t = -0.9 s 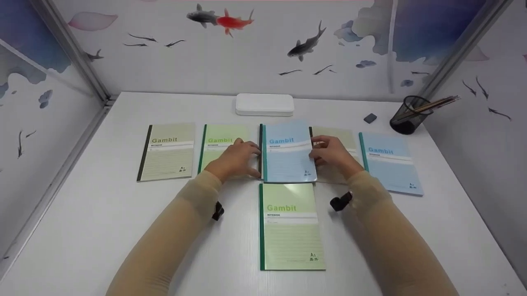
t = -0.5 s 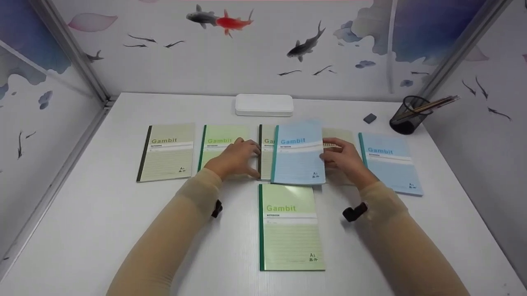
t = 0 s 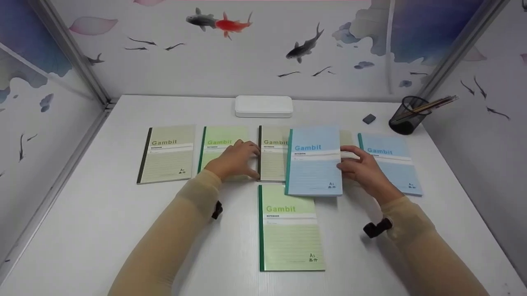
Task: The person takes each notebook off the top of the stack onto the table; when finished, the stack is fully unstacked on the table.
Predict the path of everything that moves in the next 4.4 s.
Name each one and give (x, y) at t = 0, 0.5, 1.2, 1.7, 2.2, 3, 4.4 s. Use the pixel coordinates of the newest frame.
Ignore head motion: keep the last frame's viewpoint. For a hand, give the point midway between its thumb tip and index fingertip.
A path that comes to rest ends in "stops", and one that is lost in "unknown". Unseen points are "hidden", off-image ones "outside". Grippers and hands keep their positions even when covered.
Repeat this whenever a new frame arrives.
blue Gambit notebook: (315, 160) (331, 171) (357, 208) (354, 222) (353, 225) stops
right hand: (341, 157) (358, 169) (380, 199) (379, 217) (374, 218) (368, 218) (305, 159)

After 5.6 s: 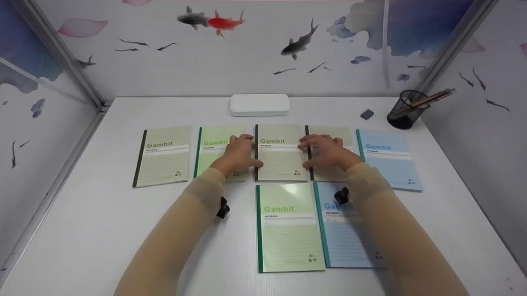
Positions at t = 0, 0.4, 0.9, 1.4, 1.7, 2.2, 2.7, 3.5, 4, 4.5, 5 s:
beige Gambit notebook: (280, 152) (281, 151) (282, 149) (283, 148) (282, 149) (272, 148) (253, 155) (224, 197) (219, 218) (222, 226) (222, 226)
left hand: (263, 155) (263, 153) (262, 148) (264, 146) (264, 147) (253, 147) (233, 157) (202, 196) (198, 209) (204, 221) (204, 222)

